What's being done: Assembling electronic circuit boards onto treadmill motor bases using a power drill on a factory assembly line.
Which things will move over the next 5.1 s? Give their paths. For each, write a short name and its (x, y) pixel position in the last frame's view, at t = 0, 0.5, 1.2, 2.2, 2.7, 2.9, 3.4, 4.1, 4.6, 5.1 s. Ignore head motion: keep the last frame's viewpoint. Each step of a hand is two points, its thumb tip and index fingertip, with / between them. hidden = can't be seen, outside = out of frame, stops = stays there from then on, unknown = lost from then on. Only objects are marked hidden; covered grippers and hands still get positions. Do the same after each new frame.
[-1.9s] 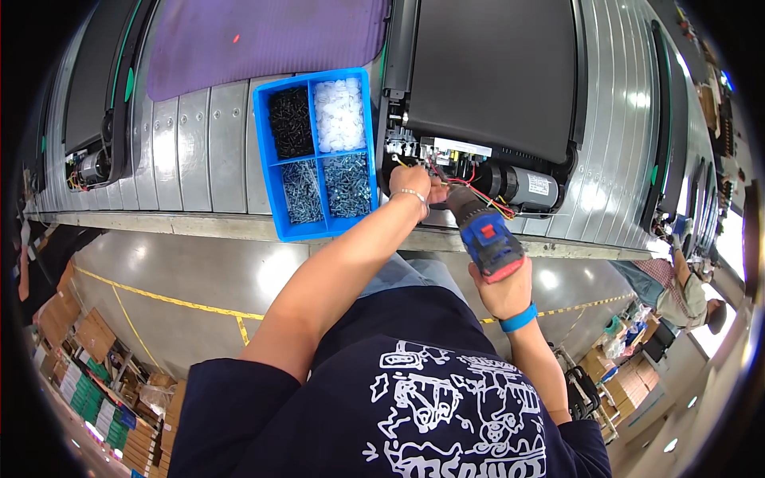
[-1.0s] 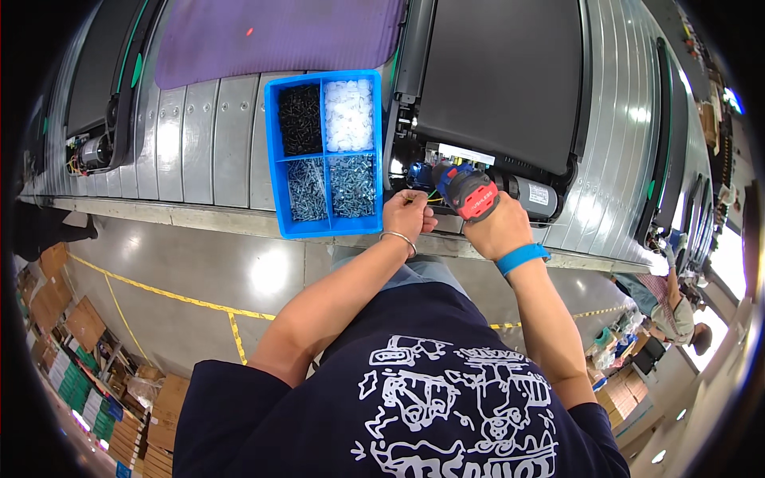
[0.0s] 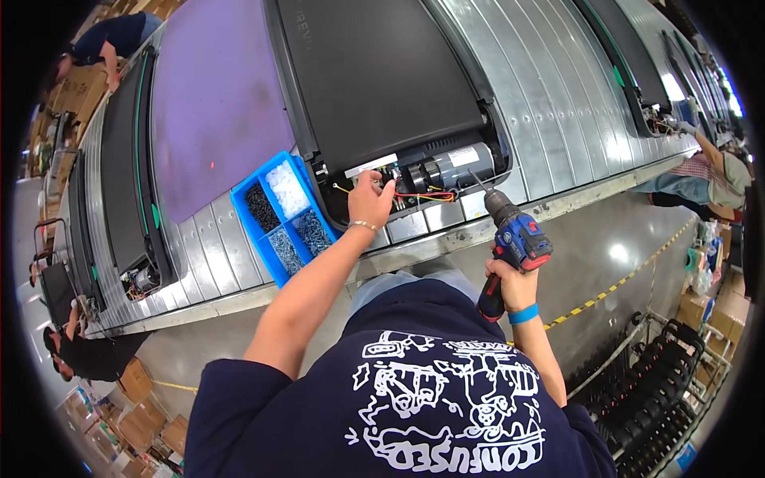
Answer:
blue and red cordless drill: (519, 239) (512, 228) (513, 220) (516, 204) (445, 233) (401, 264) (386, 278) (421, 271) (470, 254) (446, 260)
yellow-green ground wire: (341, 188) (341, 188) (341, 188) (341, 188) (341, 188) (341, 188) (341, 188) (341, 188) (379, 196) (368, 213)
left hand: (395, 192)/(389, 183) (394, 179)/(382, 186) (391, 179)/(374, 193) (291, 262)/(292, 260) (297, 260)/(297, 256) (297, 254)/(298, 250) (311, 229)/(320, 226) (353, 211)/(350, 209) (362, 194)/(362, 190) (364, 223)/(362, 229)
right hand: (492, 261)/(497, 244) (489, 255)/(493, 238) (491, 241)/(496, 221) (489, 233)/(490, 212) (435, 266)/(434, 249) (407, 286)/(406, 267) (388, 299)/(388, 278) (423, 289)/(431, 275) (458, 281)/(467, 268) (449, 290)/(445, 269)

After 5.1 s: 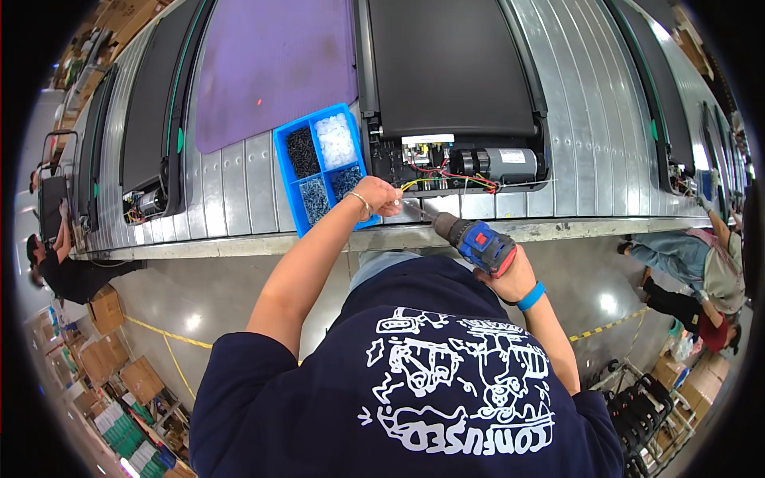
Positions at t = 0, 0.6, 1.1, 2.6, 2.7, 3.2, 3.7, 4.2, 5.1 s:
blue and red cordless drill: (480, 244) (469, 242) (463, 232) (455, 233) (453, 234) (445, 206) (432, 232) (400, 232) (392, 230)
yellow-green ground wire: (414, 183) (412, 184) (405, 185) (428, 177) (427, 178) (427, 172) (413, 174) stops
left hand: (403, 193)/(398, 199) (402, 194)/(399, 200) (392, 193)/(391, 196) (420, 204)/(432, 191) (419, 203)/(431, 193) (421, 181)/(417, 184) (328, 203)/(329, 200) (322, 213)/(322, 215) (326, 211)/(327, 214)
right hand: (477, 273)/(478, 252) (472, 267)/(474, 256) (465, 256)/(467, 245) (465, 251)/(475, 242) (462, 251)/(472, 242) (459, 232)/(472, 230) (436, 251)/(439, 244) (404, 253)/(410, 241) (402, 246)/(411, 237)

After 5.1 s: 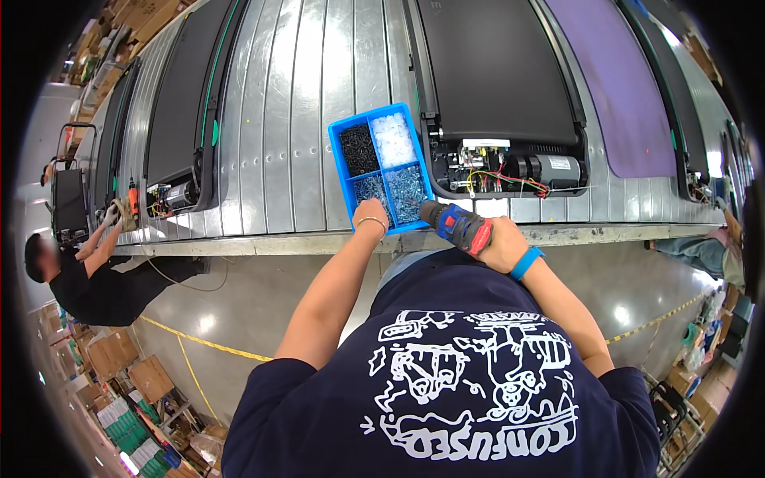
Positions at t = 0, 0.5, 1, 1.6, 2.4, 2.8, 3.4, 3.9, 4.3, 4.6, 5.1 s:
blue and red cordless drill: (461, 227) (463, 228) (466, 230) (523, 201) (529, 134) (529, 134) (529, 134) (518, 133) (567, 225) (549, 250) (545, 214)
red and black motor wires: (519, 180) (519, 180) (519, 180) (519, 180) (513, 187) (500, 185) (536, 195) (521, 195) stops
left hand: (375, 211)/(375, 214) (385, 193)/(386, 191) (385, 192)/(389, 189) (388, 152)/(386, 152) (383, 146)/(383, 147) (458, 159)/(464, 157) (513, 193)/(514, 192) (501, 195)/(499, 194) stops
right hand: (468, 245)/(475, 236) (467, 246)/(470, 234) (470, 246)/(471, 234) (516, 223)/(516, 210) (527, 190)/(530, 190) (518, 194)/(514, 202) (518, 203)/(515, 203) (538, 149)/(537, 127) (558, 248)/(561, 247) (540, 275)/(545, 272) (543, 240)/(551, 242)

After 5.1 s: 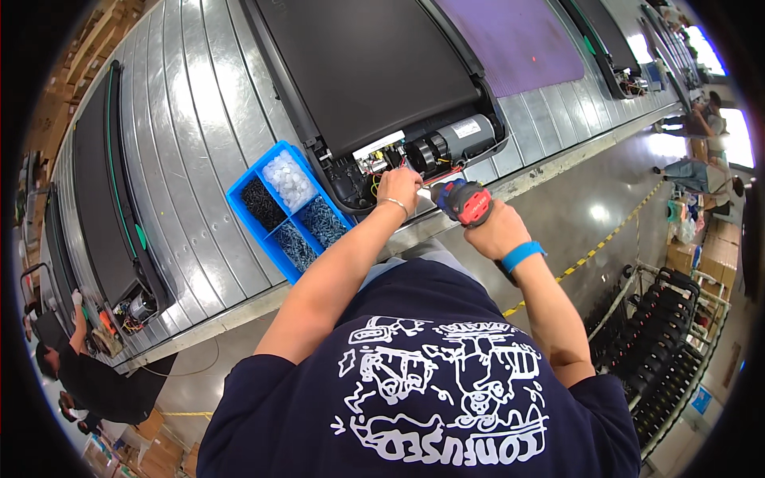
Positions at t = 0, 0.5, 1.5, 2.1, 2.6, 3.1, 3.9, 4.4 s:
blue and red cordless drill: (463, 201) (462, 193) (462, 180) (476, 203) (556, 233) (566, 290) (598, 291) (623, 274)
blue four-compartment screw tray: (289, 215) (289, 215) (289, 215) (289, 215) (289, 215) (289, 215) (381, 205) (492, 160)
left hand: (417, 184)/(418, 184) (419, 186)/(420, 185) (418, 180)/(419, 180) (366, 177)/(358, 184) (389, 162)/(380, 164) (291, 250)/(265, 261) (377, 233)/(372, 231) (456, 207)/(452, 198)
right hand: (472, 224)/(482, 221) (479, 215)/(484, 205) (477, 205)/(480, 196) (488, 224)/(485, 211) (533, 247)/(537, 239) (542, 292)/(546, 289) (580, 294)/(581, 295) (611, 280)/(610, 275)

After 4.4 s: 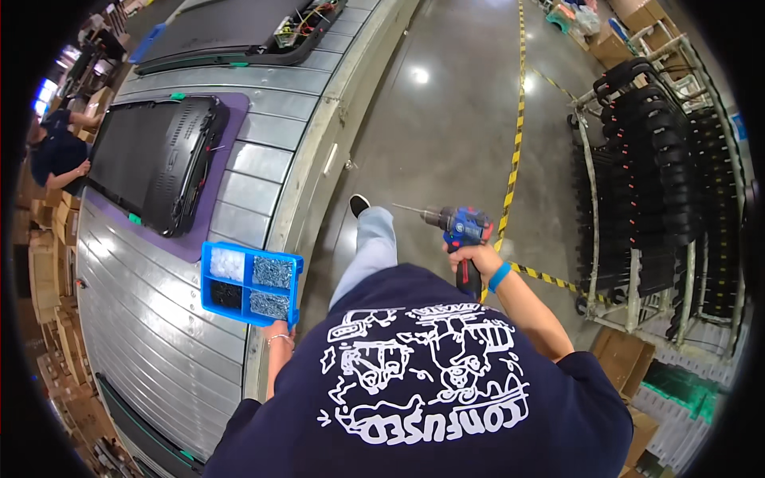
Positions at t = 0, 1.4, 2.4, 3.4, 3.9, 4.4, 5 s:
blue and red cordless drill: (465, 228) (298, 17) (287, 13) stops
blue four-compartment screw tray: (250, 284) (290, 98) (277, 93) stops
circuit board with metal heatsink: (290, 29) (290, 29) (283, 42) (284, 50) stops
left hand: (286, 322)/(279, 317) (293, 137)/(286, 146) (277, 130)/(273, 135) stops
right hand: (455, 255)/(450, 247) (310, 7)/(292, 6) (292, 41)/(279, 38) stops

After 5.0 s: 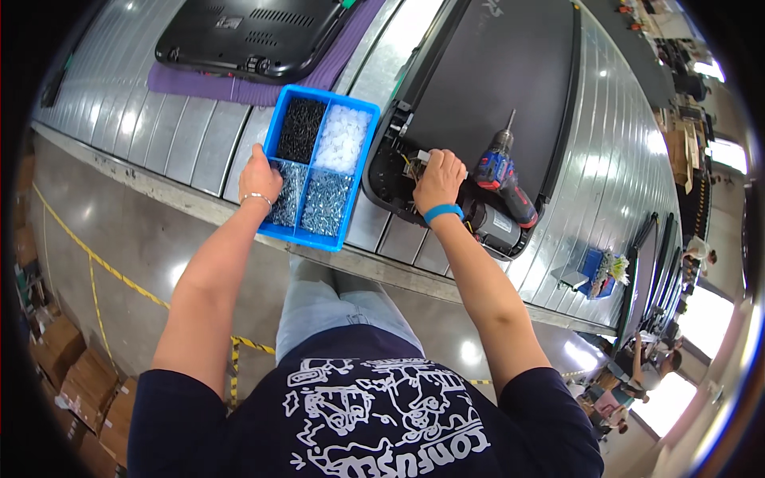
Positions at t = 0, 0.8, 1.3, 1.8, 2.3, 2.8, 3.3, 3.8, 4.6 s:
blue and red cordless drill: (496, 170) (389, 198) (333, 206) (347, 227) (407, 277) (461, 303) (481, 310) (475, 306) (459, 261)
circuit board with metal heatsink: (418, 163) (436, 171) (436, 171) (436, 171) (436, 171) (436, 171) (449, 174) (449, 177) (441, 176)
left hand: (267, 166)/(259, 150) (274, 167)/(267, 154) (287, 146)/(289, 146) (307, 138)/(310, 141) (345, 171)/(355, 168) (395, 225)/(402, 221) (428, 168)/(428, 163) (436, 168)/(444, 161) (432, 173)/(436, 168)
right hand: (431, 175)/(437, 152) (379, 212)/(386, 192) (326, 231)/(335, 220) (347, 253)/(356, 237) (399, 293)/(408, 272) (450, 325)/(453, 311) (463, 315)/(472, 305) (456, 316)/(463, 312) (448, 280)/(458, 270)

